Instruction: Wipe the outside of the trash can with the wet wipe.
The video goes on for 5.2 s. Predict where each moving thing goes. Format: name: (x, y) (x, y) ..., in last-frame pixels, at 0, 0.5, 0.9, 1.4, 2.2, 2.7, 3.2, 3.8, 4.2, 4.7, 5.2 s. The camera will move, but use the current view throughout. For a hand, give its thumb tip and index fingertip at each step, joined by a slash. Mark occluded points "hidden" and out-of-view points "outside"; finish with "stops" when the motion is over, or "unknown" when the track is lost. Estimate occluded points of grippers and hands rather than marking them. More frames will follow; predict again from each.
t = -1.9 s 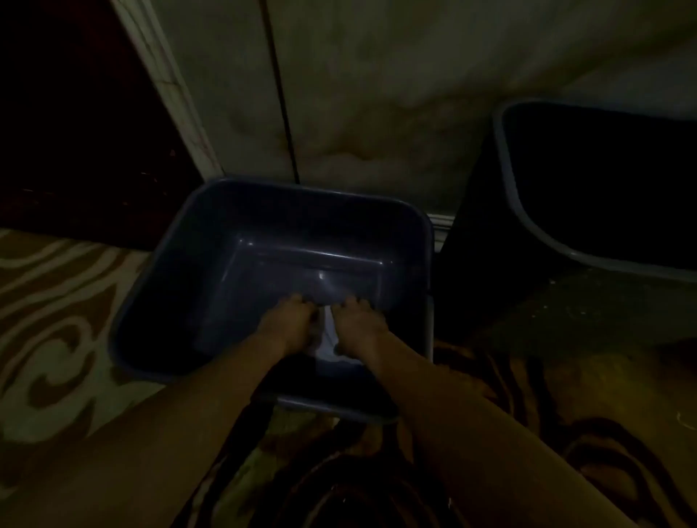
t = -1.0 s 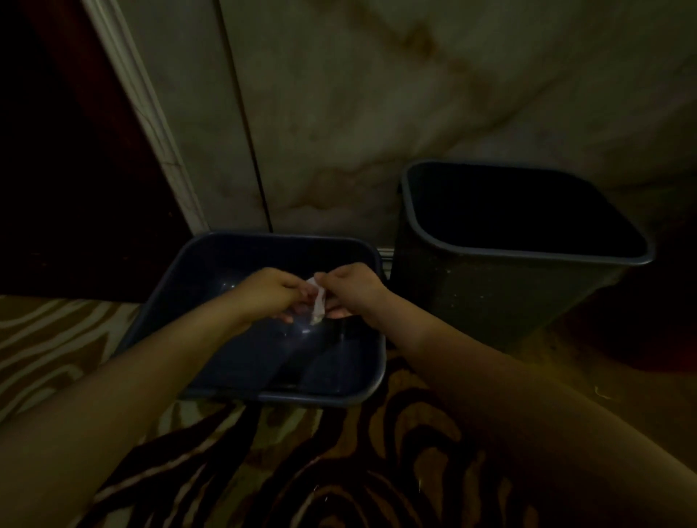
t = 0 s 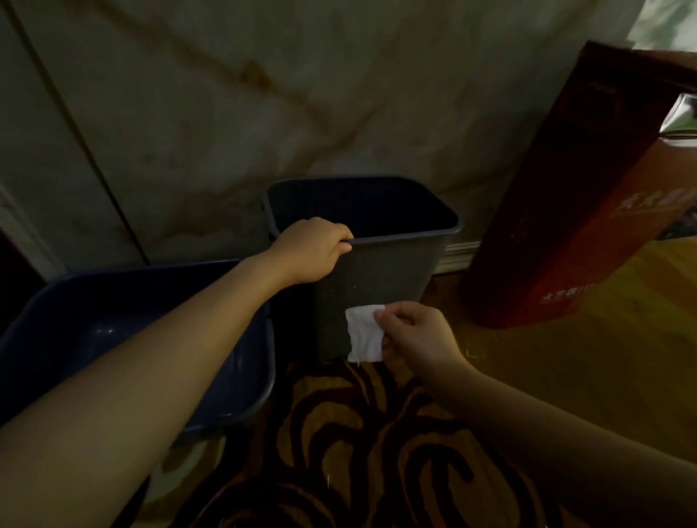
white wet wipe: (366, 332) (429, 236) (420, 236) (453, 226) (438, 221) (356, 254) (437, 315) (458, 324) (403, 274) (463, 224) (447, 230)
gray plastic trash can: (362, 261) (373, 310) (376, 312) (368, 308) (362, 310) (377, 307) (368, 306) (366, 304) (381, 307) (389, 308) (384, 302)
left hand: (352, 240)/(352, 239) (385, 214)/(375, 230) (406, 215)/(398, 218) (386, 220)/(379, 216) (376, 220)/(372, 218) (390, 218)/(384, 218) (381, 225)/(388, 228) (380, 227)/(381, 231) (414, 217)/(415, 221) (471, 207)/(469, 237) (448, 212)/(460, 227)
right hand: (375, 308)/(370, 315) (434, 234)/(421, 247) (419, 247)/(417, 230) (460, 228)/(455, 220) (438, 236)/(442, 218) (364, 269)/(362, 247) (437, 322)/(440, 305) (467, 325)/(465, 319) (401, 289)/(411, 261) (465, 230)/(474, 211) (445, 244)/(451, 219)

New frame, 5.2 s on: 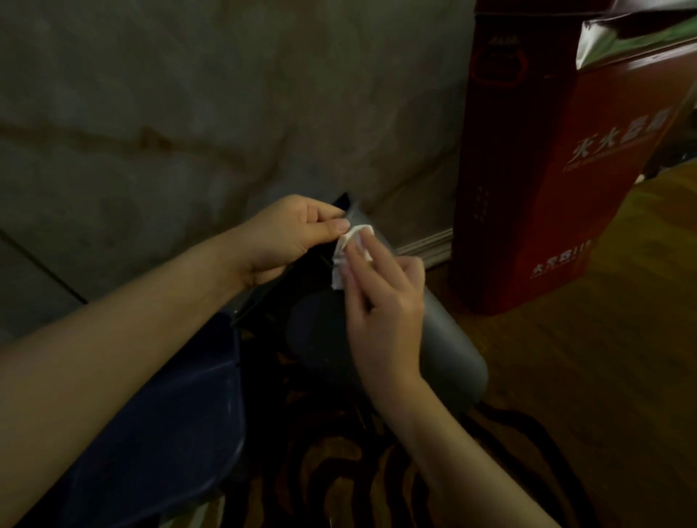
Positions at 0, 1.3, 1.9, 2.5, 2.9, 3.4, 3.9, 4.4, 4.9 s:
white wet wipe: (347, 249) (435, 300) (330, 268) (445, 295) (333, 267) (452, 303) (341, 234) (430, 276) (444, 284)
gray plastic trash can: (354, 321) (356, 325) (360, 317) (355, 304) (361, 296) (358, 293) (360, 287) (368, 276) (347, 310)
left hand: (349, 229)/(367, 240) (335, 197)/(340, 210) (323, 191)/(330, 200) (324, 251)/(349, 219) (334, 223)/(354, 209) (353, 197)/(367, 195) (349, 187)/(357, 186) (369, 200)/(375, 213) (336, 192)/(338, 218)
right hand: (349, 265)/(351, 236) (439, 296)/(427, 304) (334, 291)/(333, 262) (451, 300)/(453, 286) (334, 284)/(336, 252) (453, 311)/(462, 293) (336, 260)/(342, 230) (426, 286)/(440, 263) (450, 288)/(454, 274)

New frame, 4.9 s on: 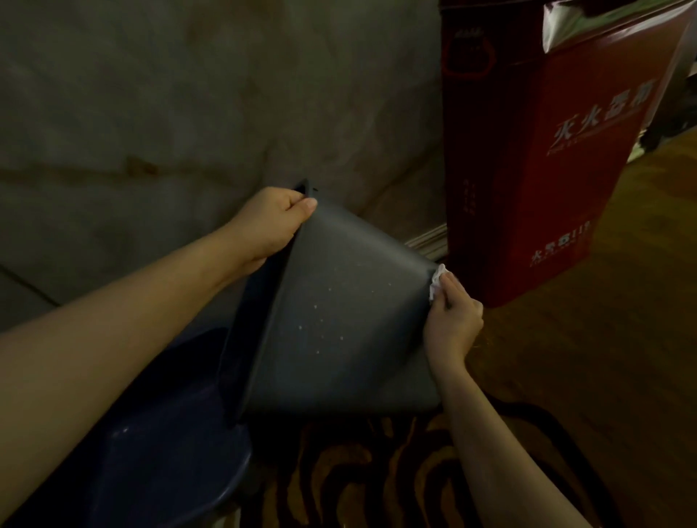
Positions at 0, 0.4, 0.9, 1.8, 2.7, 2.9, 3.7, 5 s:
white wet wipe: (437, 281) (308, 247) (446, 322) (408, 336) (368, 316) (423, 352) (347, 315) (452, 321)
gray plastic trash can: (338, 316) (358, 332) (350, 355) (327, 323) (325, 317) (330, 316) (339, 317) (336, 327)
left hand: (314, 200)/(320, 226) (317, 203)/(322, 221) (319, 219)/(322, 226) (325, 203)/(330, 217) (312, 254)/(333, 242) (320, 252)/(337, 243) (325, 275)/(322, 303) (301, 224)/(303, 238)
right hand: (443, 284)/(446, 269) (304, 267)/(305, 242) (450, 324)/(451, 308) (404, 346)/(411, 326) (370, 321)/(366, 314) (428, 353)/(426, 344) (350, 319)/(349, 301) (458, 327)/(457, 314)

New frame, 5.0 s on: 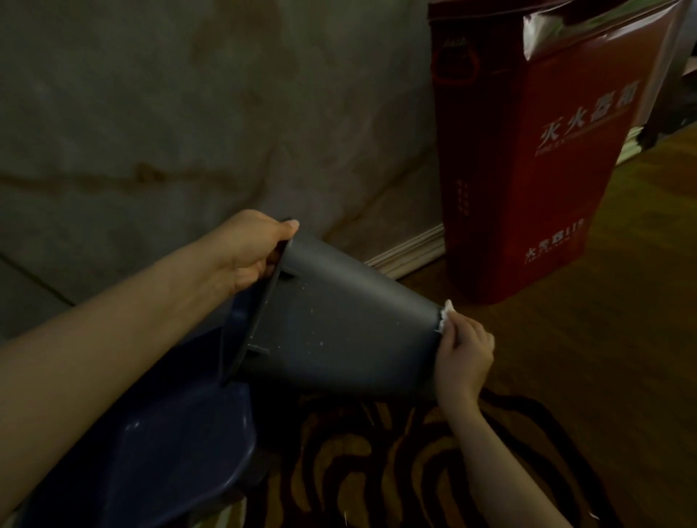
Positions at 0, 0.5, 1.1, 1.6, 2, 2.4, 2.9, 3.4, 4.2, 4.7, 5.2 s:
white wet wipe: (445, 316) (301, 264) (435, 305) (308, 240) (355, 266) (425, 291) (328, 247) (372, 247) (333, 247) (412, 285) (322, 223)
gray plastic trash can: (332, 321) (338, 315) (336, 302) (340, 296) (335, 287) (338, 284) (345, 279) (345, 275) (342, 272) (341, 267) (336, 272)
left hand: (298, 225)/(300, 238) (289, 218)/(296, 223) (300, 210)/(308, 211) (302, 195)/(312, 200) (297, 242)/(312, 248) (315, 236)/(331, 245) (324, 220)/(333, 231) (324, 219)/(337, 227) (332, 195)/(332, 201) (331, 245)/(351, 246) (323, 263)/(342, 260)
right hand: (451, 322)/(450, 310) (294, 278)/(300, 258) (435, 309)/(437, 299) (303, 261)/(304, 242) (357, 276)/(355, 261) (426, 294)/(425, 283) (332, 259)/(328, 243) (375, 254)/(371, 236) (322, 262)/(330, 240) (412, 291)/(413, 277) (332, 233)/(321, 218)

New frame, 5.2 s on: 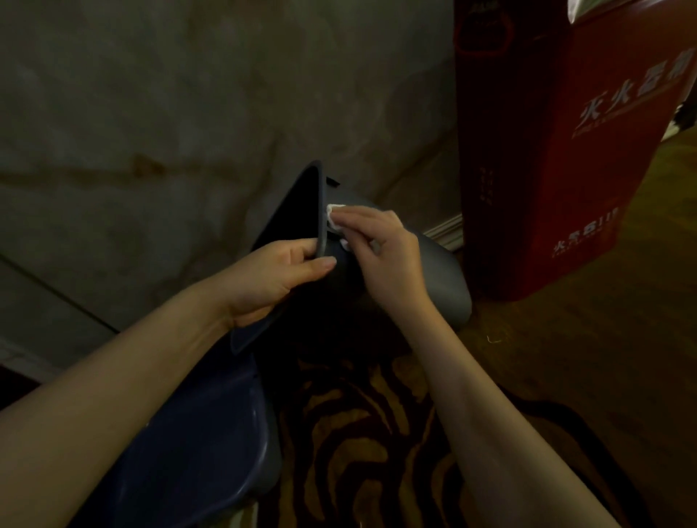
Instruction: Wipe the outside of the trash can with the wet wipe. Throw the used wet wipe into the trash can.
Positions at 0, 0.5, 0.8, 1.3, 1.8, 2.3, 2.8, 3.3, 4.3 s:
white wet wipe: (334, 218) (454, 288) (442, 302) (454, 326) (409, 216) (462, 353) (398, 434) (380, 390) (281, 282)
gray plastic trash can: (351, 272) (353, 272) (325, 313) (341, 320) (355, 323) (367, 322) (372, 322) (325, 298) (293, 288)
left hand: (336, 263)/(357, 259) (351, 242)/(370, 247) (353, 197)/(357, 215) (329, 219)/(343, 225) (314, 259)/(334, 243) (344, 270)/(354, 259) (345, 272)/(352, 259) (316, 281)/(326, 268) (194, 291)/(204, 280)
right hand: (345, 228)/(333, 212) (459, 289)/(457, 276) (449, 305)/(448, 291) (463, 330)/(463, 319) (415, 218)/(416, 204) (465, 354)/(469, 344) (400, 434)/(404, 433) (377, 382)/(378, 377) (282, 273)/(286, 276)

